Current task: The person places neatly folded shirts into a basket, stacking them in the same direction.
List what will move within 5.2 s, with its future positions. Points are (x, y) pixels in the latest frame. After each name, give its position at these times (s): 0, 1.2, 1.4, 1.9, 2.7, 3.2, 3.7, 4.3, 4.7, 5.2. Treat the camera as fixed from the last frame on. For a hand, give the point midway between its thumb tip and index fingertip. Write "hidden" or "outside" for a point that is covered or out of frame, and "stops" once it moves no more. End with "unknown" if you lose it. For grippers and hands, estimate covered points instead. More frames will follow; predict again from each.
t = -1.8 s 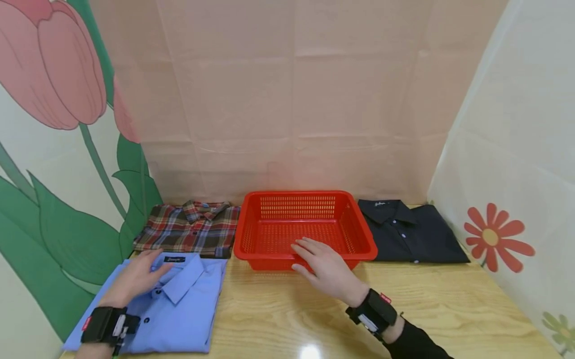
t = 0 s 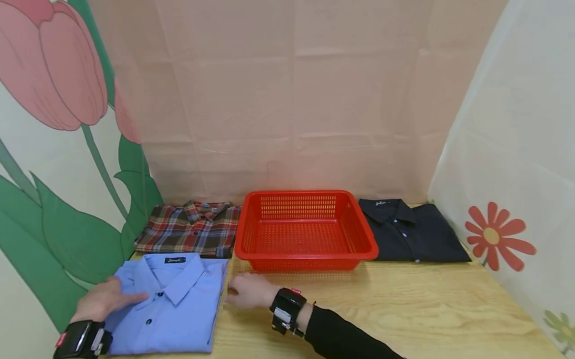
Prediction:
light blue folded shirt: (158, 303) (162, 296) (162, 287) (183, 259) (221, 237) (235, 234) (249, 229) (263, 230) (277, 225) (291, 218)
right hand: (246, 299) (218, 277) (220, 268) (242, 240) (276, 232) (292, 222) (304, 215) (313, 219) (330, 216) (346, 209)

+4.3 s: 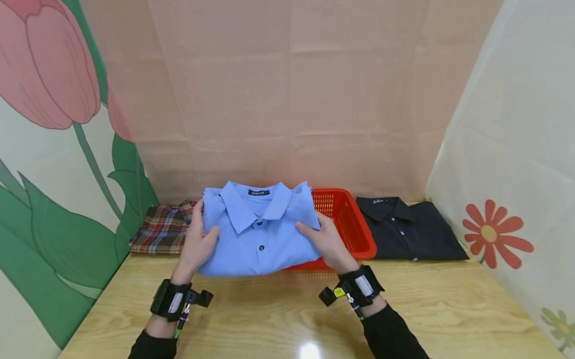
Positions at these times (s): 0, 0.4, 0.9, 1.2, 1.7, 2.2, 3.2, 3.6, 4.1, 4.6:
light blue folded shirt: (260, 229) (274, 224) (289, 218) (293, 215) (296, 222) (298, 228) stops
left hand: (225, 212) (249, 219) (268, 218) (274, 214) (281, 222) (284, 230) (283, 235) (280, 237) (281, 243) (288, 234)
right hand: (310, 218) (328, 215) (344, 207) (349, 206) (350, 212) (351, 219) (351, 224) (347, 242) (345, 247) (332, 233)

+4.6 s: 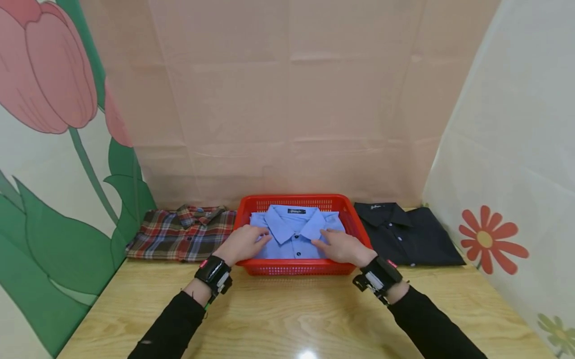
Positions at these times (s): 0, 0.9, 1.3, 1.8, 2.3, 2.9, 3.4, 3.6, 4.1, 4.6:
red plaid folded shirt: (183, 234) (183, 234) (183, 234) (183, 234) (184, 234) (181, 243) (182, 243) (182, 243) (182, 250) (179, 258)
left hand: (286, 239) (255, 235) (245, 236) (215, 248) (205, 251) (201, 251) unknown
right hand: (330, 238) (304, 241) (284, 249) (254, 258) (225, 283) (229, 285) (229, 272) (230, 271) (235, 268) (230, 273)

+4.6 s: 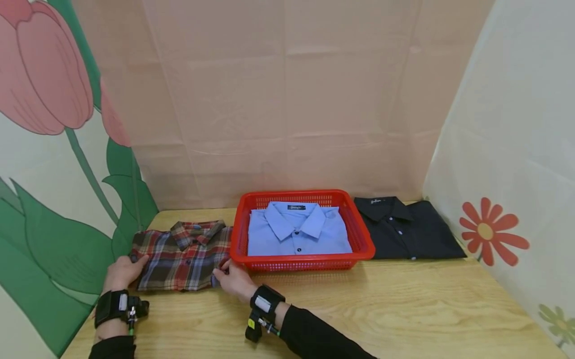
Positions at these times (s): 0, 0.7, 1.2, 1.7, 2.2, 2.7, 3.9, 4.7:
red plaid folded shirt: (180, 257) (180, 264) (180, 263) (181, 253) (188, 241) (209, 232) (244, 226) (277, 221)
left hand: (155, 266) (157, 267) (160, 259) (162, 244) (165, 233) (181, 220) (216, 214) (251, 210)
right hand: (231, 271) (234, 263) (223, 267) (220, 252) (228, 231) (258, 221) (300, 216) (328, 213)

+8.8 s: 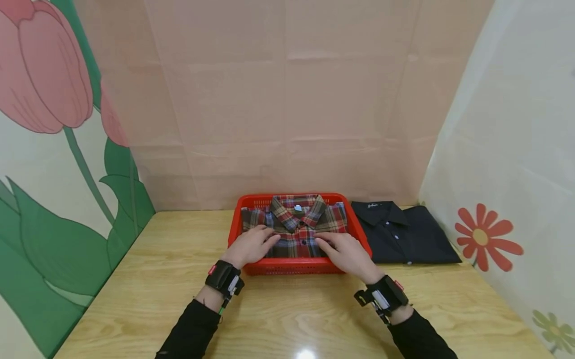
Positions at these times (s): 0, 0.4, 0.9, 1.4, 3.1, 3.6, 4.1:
left hand: (292, 234) (309, 236) (336, 236) (359, 243) (402, 279) (398, 275) (401, 283)
right hand: (330, 239) (334, 235) (361, 224) (381, 221) (446, 241) (454, 246) (457, 251)

